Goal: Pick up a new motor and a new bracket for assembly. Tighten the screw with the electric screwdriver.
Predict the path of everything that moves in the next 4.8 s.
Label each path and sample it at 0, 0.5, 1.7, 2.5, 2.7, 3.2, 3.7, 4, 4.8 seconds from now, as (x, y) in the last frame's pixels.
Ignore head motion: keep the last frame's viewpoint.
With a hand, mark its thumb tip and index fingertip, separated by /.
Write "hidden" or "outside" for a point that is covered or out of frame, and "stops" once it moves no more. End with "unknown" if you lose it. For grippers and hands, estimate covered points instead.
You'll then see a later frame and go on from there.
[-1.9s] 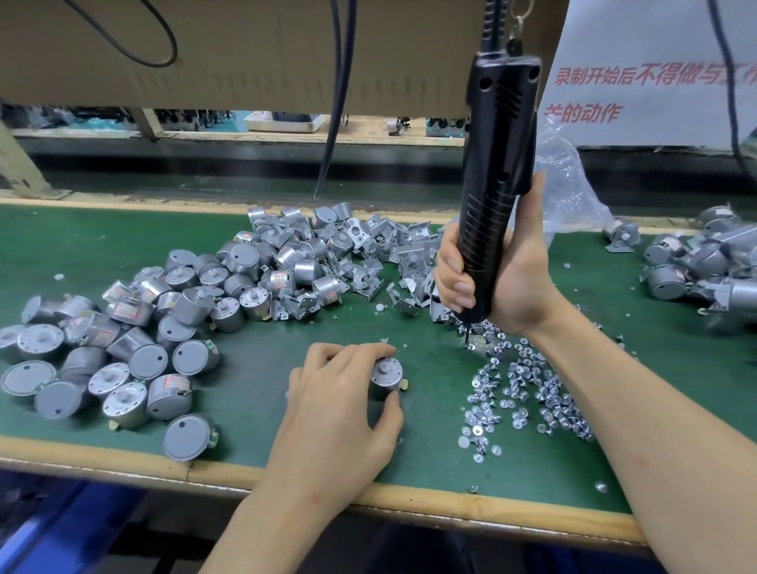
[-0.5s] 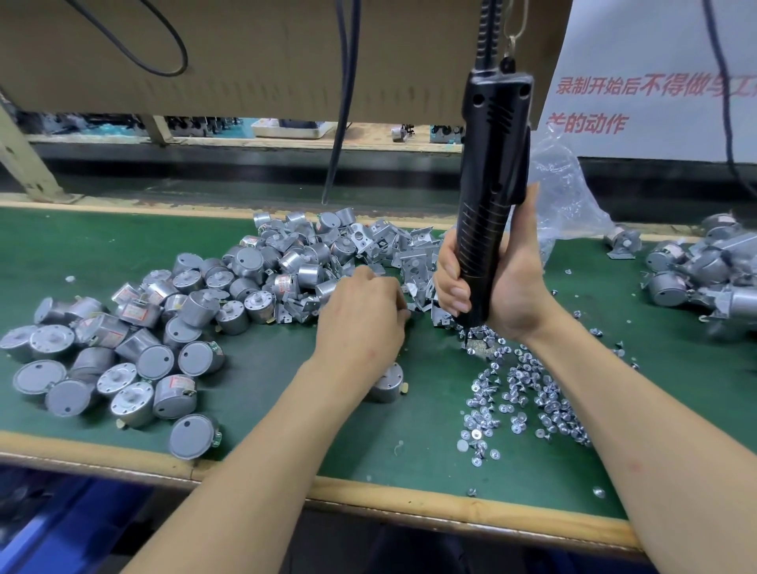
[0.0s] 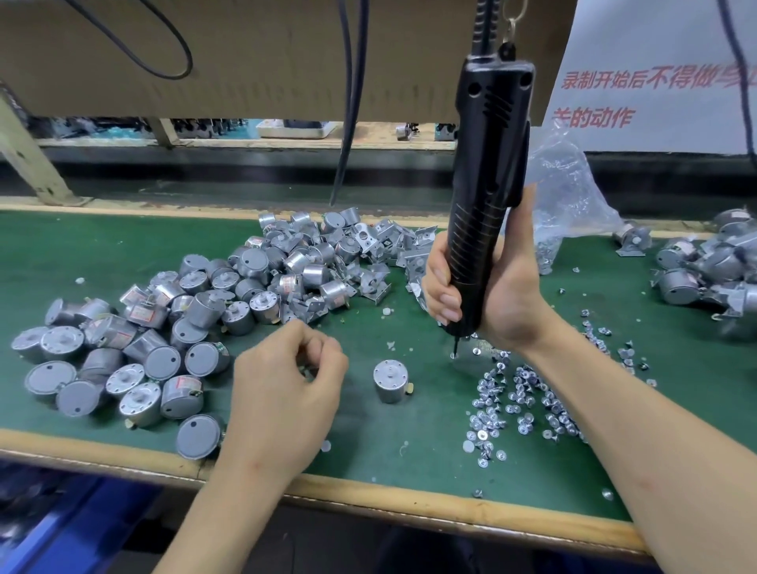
black electric screwdriver: (485, 195) (483, 197) (434, 183) (425, 184) (416, 188) (415, 188) (414, 188) (511, 141) (501, 186)
metal mounting bracket: (307, 369) (355, 363) (389, 372) stops
small silver screw: (454, 357) (449, 359) (393, 379) (386, 382) (385, 382) (386, 382) (387, 382) hidden hidden
left hand: (332, 343)/(316, 376) (371, 379)/(370, 347) (407, 397)/(396, 349) (408, 393)/(391, 357) (410, 393)/(395, 364) (401, 393)/(380, 373) (402, 392)/(383, 362) (404, 391)/(394, 347) (403, 396)/(388, 351)
right hand: (519, 188)/(443, 282) (509, 191)/(440, 283) (483, 194)/(376, 289) (464, 211)/(369, 294) (457, 214)/(362, 296) unknown

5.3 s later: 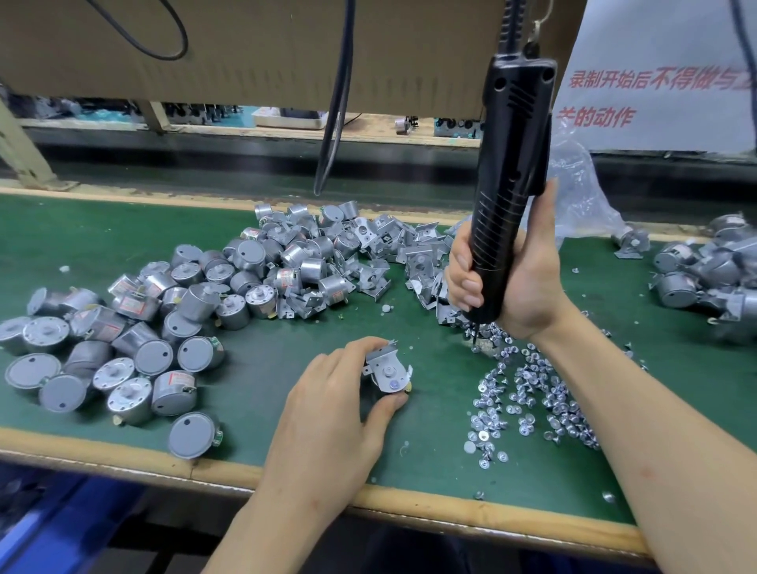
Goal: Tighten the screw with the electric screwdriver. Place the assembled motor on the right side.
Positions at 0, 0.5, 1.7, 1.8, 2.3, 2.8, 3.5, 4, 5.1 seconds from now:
black electric screwdriver: (509, 187) (505, 185) (448, 153) (439, 153) (426, 165) (407, 167) (438, 170) (450, 165) hidden
round silver motor: (390, 378) (390, 378) (395, 381) (395, 381) (395, 381) (395, 381) (401, 381) (326, 337) (484, 244)
metal mounting bracket: (387, 368) (387, 369) (391, 369) (391, 369) (392, 371) (393, 372) (397, 372) (323, 330) (484, 232)
small silver screw: hidden (477, 351) (406, 361) (398, 361) (388, 364) (386, 369) (393, 360) hidden hidden
left hand: (402, 396)/(389, 349) (403, 397)/(390, 351) (410, 398)/(391, 356) (408, 398)/(391, 357) (408, 398)/(390, 354) (406, 396)/(389, 352) (411, 395)/(395, 353) (357, 358)/(329, 303) (633, 216)/(586, 164)
right hand: (543, 179)/(465, 269) (538, 176)/(466, 270) (483, 178)/(389, 265) (472, 182)/(379, 265) (456, 188)/(368, 270) (441, 188)/(361, 278) (488, 189)/(376, 279) (502, 178)/(392, 252) unknown

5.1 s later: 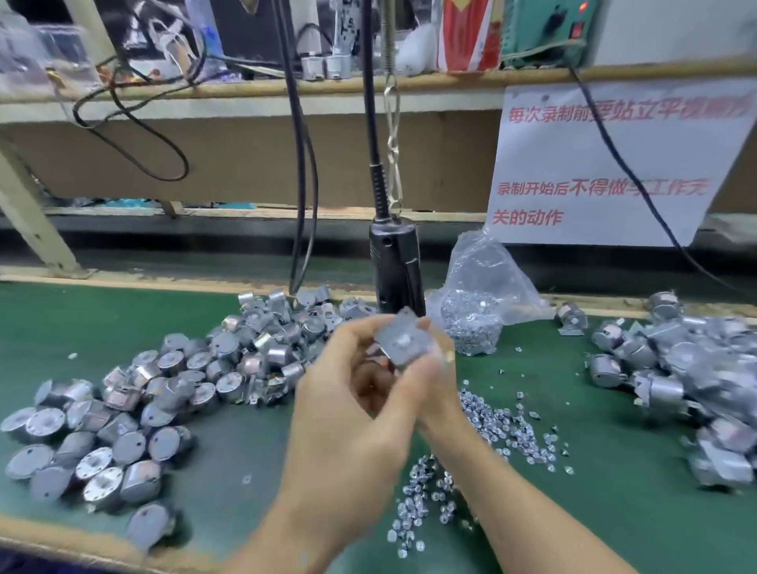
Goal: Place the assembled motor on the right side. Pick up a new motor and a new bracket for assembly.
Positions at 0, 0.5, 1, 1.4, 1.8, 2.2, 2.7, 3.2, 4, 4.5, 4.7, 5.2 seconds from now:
black electric screwdriver: hidden (397, 315) (356, 311) (396, 272) (401, 297) (396, 306) (404, 313) (404, 312) (402, 312) (400, 310) (399, 306) (384, 308)
round silver motor: (406, 344) (509, 382) (614, 421) stops
metal mounting bracket: (402, 337) (509, 376) (619, 415) stops
round silver motor: (150, 525) (150, 525) (150, 525) (142, 522) (134, 519) (293, 458) (345, 441) (348, 439) (352, 440) stops

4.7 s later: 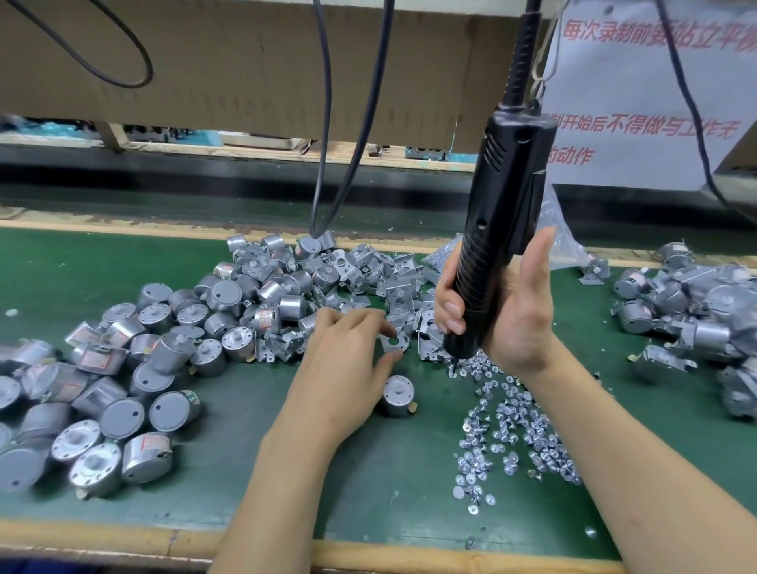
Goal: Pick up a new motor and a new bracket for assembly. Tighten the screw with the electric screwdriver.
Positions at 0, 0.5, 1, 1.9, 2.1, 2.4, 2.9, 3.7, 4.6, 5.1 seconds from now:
black electric screwdriver: (497, 233) (487, 233) (479, 232) (470, 221) (473, 223) (470, 224) (456, 232) (449, 240) (490, 226) (493, 230)
metal mounting bracket: (393, 340) (376, 334) (397, 381) (397, 389) (398, 391) (398, 392) (399, 394) (398, 394) (397, 388) (397, 388)
small silver screw: (452, 374) (445, 381) (434, 386) (409, 403) (410, 401) (406, 402) (401, 404) (403, 409) hidden hidden
left hand: (399, 346)/(392, 330) (379, 341)/(368, 323) (410, 412)/(402, 366) (414, 415)/(403, 372) (414, 415)/(403, 373) (412, 415)/(401, 374) (416, 421)/(406, 380) (414, 416)/(397, 377) (412, 418)/(401, 366) (413, 419)/(402, 367)
right hand: (537, 221)/(439, 281) (531, 227)/(431, 283) (521, 228)/(417, 285) (518, 260)/(398, 298) (517, 253)/(403, 294) (508, 258)/(397, 296) (498, 270)/(391, 309) (471, 267)/(387, 320) (523, 225)/(439, 274) (532, 220)/(448, 279)

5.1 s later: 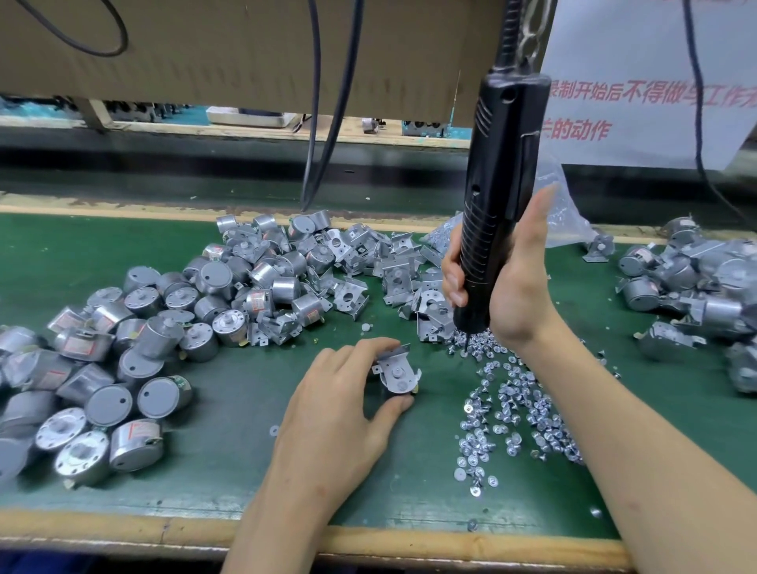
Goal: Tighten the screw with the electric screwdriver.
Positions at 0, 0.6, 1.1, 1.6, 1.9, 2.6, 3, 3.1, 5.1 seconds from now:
black electric screwdriver: (497, 199) (482, 210) (485, 214) (495, 192) (495, 187) (466, 166) (455, 166) (450, 169) (482, 180)
round silver motor: (399, 379) (398, 379) (399, 379) (401, 380) (401, 380) (403, 385) (403, 385) (404, 385) (533, 328)
metal mounting bracket: (395, 369) (395, 369) (395, 370) (397, 371) (398, 370) (400, 375) (400, 376) (400, 375) (520, 319)
small silver screw: hidden (449, 367) (450, 366) (442, 367) (445, 366) (407, 364) (402, 361) (400, 362) hidden
left hand: (412, 401)/(401, 348) (410, 401)/(397, 346) (411, 401)/(400, 348) (413, 401)/(399, 351) (414, 400)/(399, 356) (414, 405)/(400, 360) (417, 405)/(398, 362) (417, 404)/(398, 360) (561, 342)/(548, 310)
right hand: (541, 185)/(448, 255) (526, 196)/(434, 275) (533, 204)/(432, 275) (536, 201)/(436, 272) (550, 194)/(436, 267) (512, 194)/(401, 251) (488, 189)/(391, 247) (480, 192)/(389, 249) (533, 164)/(443, 225)

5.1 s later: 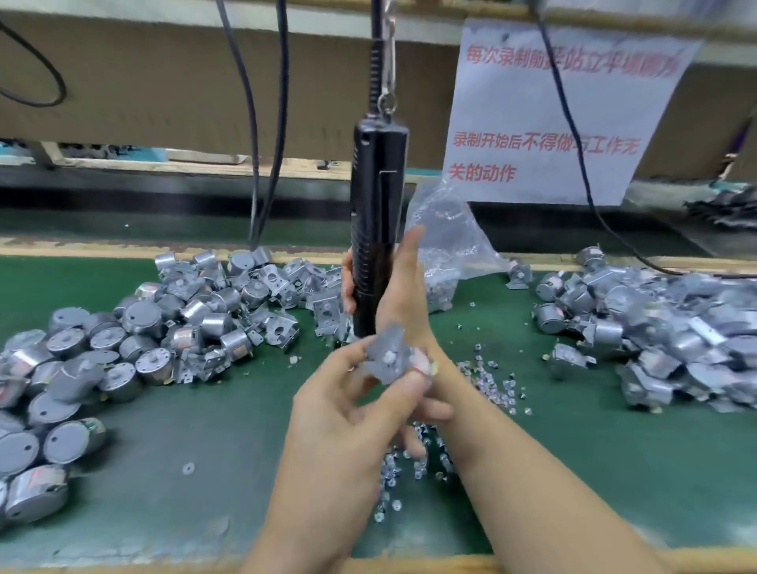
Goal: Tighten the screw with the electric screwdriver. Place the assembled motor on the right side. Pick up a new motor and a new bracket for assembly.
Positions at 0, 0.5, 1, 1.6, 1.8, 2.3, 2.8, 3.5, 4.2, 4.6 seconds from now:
black electric screwdriver: (375, 227) (357, 234) (334, 242) (346, 209) (346, 248) (346, 278) (349, 276) (356, 271) (318, 272) (312, 275)
round silver motor: (399, 361) (641, 316) hidden hidden hidden hidden hidden hidden hidden hidden
metal mounting bracket: (387, 354) (642, 309) hidden hidden hidden hidden hidden hidden hidden hidden
round silver motor: (235, 344) (235, 344) (235, 344) (242, 347) (231, 335) (268, 420) (272, 421) stops
metal mounting bracket: hidden hidden hidden hidden hidden (182, 371) (182, 371) (182, 371) (184, 372) (168, 383)
small silver screw: hidden hidden hidden (342, 417) (342, 417) (342, 417) (341, 414) (345, 410) (321, 416) (313, 419)
left hand: (421, 373)/(413, 345) (618, 372)/(567, 298) (286, 335)/(301, 338) (245, 354)/(222, 333) (241, 348)/(222, 332) (291, 429)/(271, 419) (300, 439)/(272, 417) (297, 441)/(271, 421) (210, 379)/(186, 363) (181, 370)/(185, 369)

